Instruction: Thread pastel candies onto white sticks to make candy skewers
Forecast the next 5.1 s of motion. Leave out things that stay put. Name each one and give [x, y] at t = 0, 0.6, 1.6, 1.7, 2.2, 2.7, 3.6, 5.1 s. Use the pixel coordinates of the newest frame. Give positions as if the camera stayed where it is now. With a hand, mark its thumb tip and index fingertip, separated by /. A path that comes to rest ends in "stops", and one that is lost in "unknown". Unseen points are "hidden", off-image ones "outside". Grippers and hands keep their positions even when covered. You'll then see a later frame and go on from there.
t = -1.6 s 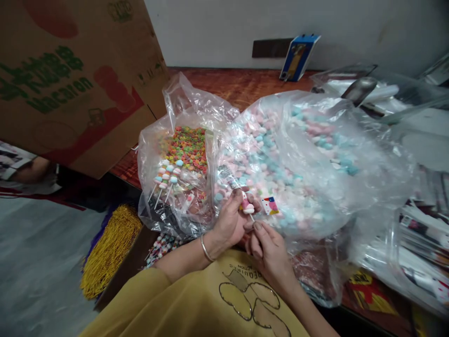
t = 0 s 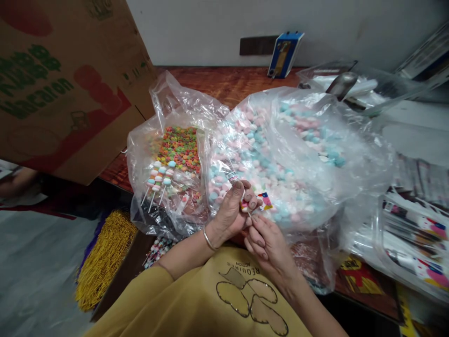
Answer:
pastel candy skewer: [243, 199] [239, 198] [244, 198] [244, 196] [240, 198] [238, 193] [244, 190] [250, 182]
clear printed candy wrapper: [240, 194] [232, 189] [241, 193] [242, 192] [234, 193] [234, 188] [242, 186] [250, 182]
left hand: [239, 180]/[247, 186] [225, 161]/[232, 171] [251, 176]/[247, 187] [251, 178]/[250, 187] [234, 167]/[230, 178] [244, 173]/[240, 180] [260, 188]/[257, 186] [255, 195]/[253, 197]
right hand: [252, 215]/[251, 227] [254, 228]/[248, 223] [250, 220]/[251, 234] [253, 218]/[251, 228] [258, 221]/[252, 230] [256, 221]/[253, 219] [254, 212]/[249, 217] [263, 214]/[257, 213]

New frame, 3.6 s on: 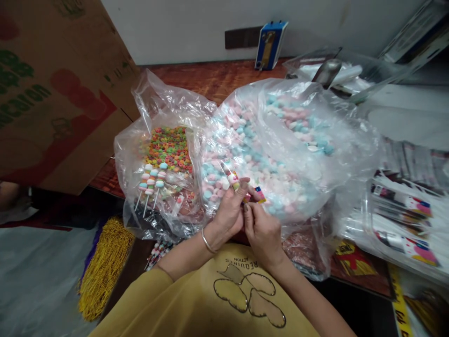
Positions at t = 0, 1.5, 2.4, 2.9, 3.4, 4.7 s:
pastel candy skewer: [236, 186] [241, 178] [235, 180] [237, 182] [243, 185] [245, 187]
clear printed candy wrapper: [234, 183] [241, 178] [235, 180] [237, 182] [243, 185] [245, 189]
left hand: [250, 184]/[248, 182] [246, 191]/[246, 193] [253, 201]/[251, 200] [251, 206]/[255, 202] [255, 204]/[252, 208] [242, 201]/[242, 206]
right hand: [247, 208]/[244, 213] [257, 209]/[251, 208] [256, 213]/[250, 197] [255, 207]/[250, 208] [255, 208]/[248, 213] [308, 249]/[305, 250]

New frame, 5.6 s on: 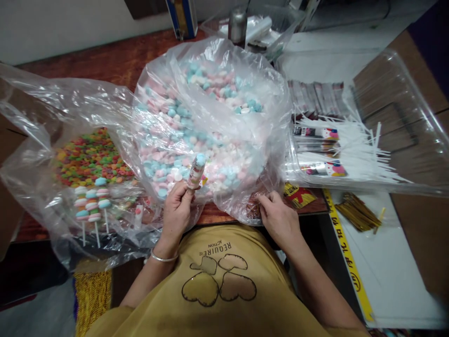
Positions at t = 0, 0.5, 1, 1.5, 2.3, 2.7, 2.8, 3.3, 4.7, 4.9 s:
pastel candy skewer: [196, 172] [216, 176] [238, 179] [236, 178] [230, 168] [218, 161] [217, 160] [204, 228] [103, 284] [130, 278]
clear printed candy wrapper: [196, 174] [216, 176] [238, 179] [236, 178] [230, 168] [218, 161] [217, 160] [204, 228] [103, 284] [130, 278]
gold twist tie: [255, 199] [256, 203] [222, 188] [219, 189] [219, 186] [214, 184] [214, 183] [214, 194] hidden hidden
left hand: [194, 188]/[200, 191] [199, 191]/[205, 196] [216, 196]/[221, 193] [213, 196]/[220, 187] [216, 188]/[220, 182] [214, 185]/[221, 188] [215, 184]/[221, 187] [216, 194]/[219, 200] [114, 287]/[116, 275] [134, 278]/[137, 267]
right hand: [261, 204]/[258, 204] [263, 201]/[258, 200] [223, 189]/[227, 201] [219, 193]/[220, 201] [224, 190]/[224, 196] [219, 189]/[215, 190] [218, 189]/[213, 188] [214, 196]/[219, 202] [184, 207]/[186, 210] [205, 184]/[208, 187]

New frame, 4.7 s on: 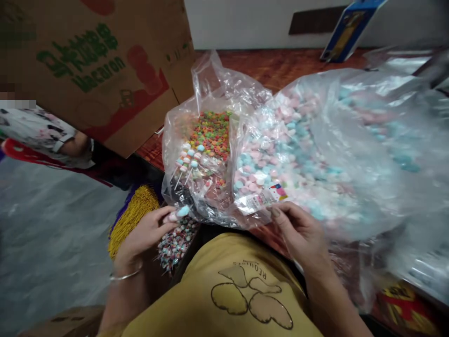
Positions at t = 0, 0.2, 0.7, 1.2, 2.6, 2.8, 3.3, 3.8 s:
pastel candy skewer: [176, 214] [187, 224] hidden hidden hidden hidden hidden hidden
clear printed candy wrapper: [176, 214] [187, 224] hidden hidden hidden hidden hidden hidden
clear printed candy wrapper: [261, 198] [261, 198] [271, 191] [287, 199] [281, 196] [280, 197] [280, 198] [274, 197]
left hand: [183, 223]/[182, 215] [190, 227]/[193, 221] [263, 207]/[263, 208] [286, 203]/[288, 200] [281, 187]/[270, 196] [279, 188]/[270, 196] [284, 190]/[273, 197] [275, 187]/[268, 193]
right hand: [273, 211]/[268, 214] [299, 204]/[295, 208] [283, 192]/[280, 193] [311, 200]/[307, 208] [311, 218]/[308, 207] [309, 215]/[312, 205] [294, 212]/[289, 208] [291, 218]/[290, 202]

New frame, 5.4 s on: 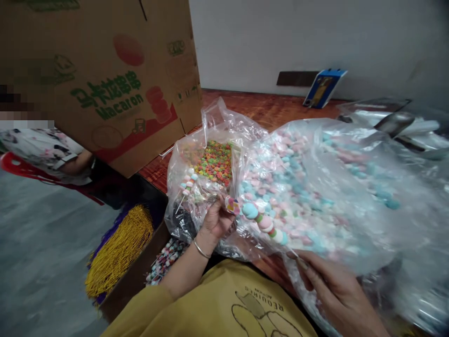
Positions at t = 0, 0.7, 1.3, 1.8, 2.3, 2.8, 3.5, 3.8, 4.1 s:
clear printed candy wrapper: [224, 201] [235, 206] [238, 209] [244, 212] [254, 217] [260, 214] [267, 210] [273, 215] [277, 215]
pastel candy skewer: [265, 223] [280, 236] [279, 243] [277, 240] [281, 242] [283, 237] [288, 235] [290, 235] [296, 229]
left hand: [225, 192]/[222, 200] [240, 198]/[231, 200] [242, 201]/[233, 201] [249, 197]/[248, 201] [260, 197]/[259, 202] [266, 196]/[260, 205] [278, 207]/[275, 211] [284, 208]/[281, 217] [289, 214]/[287, 217]
right hand: [299, 265]/[286, 257] [328, 293]/[310, 275] [328, 297]/[312, 283] [318, 289]/[306, 282] [303, 284]/[292, 280] [298, 278]/[292, 272] [292, 255]/[279, 267] [285, 257]/[279, 263] [294, 255]/[289, 255]

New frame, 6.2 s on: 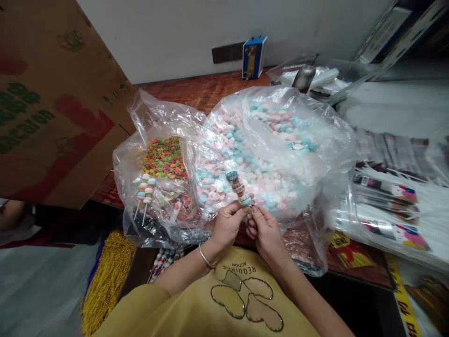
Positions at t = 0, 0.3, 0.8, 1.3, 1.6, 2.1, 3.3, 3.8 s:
clear printed candy wrapper: [238, 188] [244, 197] [232, 191] [264, 209] [273, 210] [274, 201] [264, 241] [235, 233]
pastel candy skewer: [239, 190] [244, 198] [231, 192] [264, 209] [273, 210] [274, 201] [264, 241] [235, 231]
gold twist tie: hidden hidden [296, 233] [296, 233] [260, 214] [258, 209] [258, 215] hidden
left hand: [252, 206]/[254, 203] [252, 214]/[253, 217] [236, 204]/[234, 207] [239, 209]/[247, 213] [251, 217]/[257, 219] [254, 209]/[255, 209] [248, 209]/[258, 209] [245, 225]/[257, 233]
right hand: [252, 207]/[251, 218] [244, 214]/[247, 233] [304, 242]/[299, 241] [298, 232]/[294, 236] [266, 216]/[263, 228] [259, 216]/[257, 221] [258, 219]/[261, 223] [255, 229]/[254, 238]

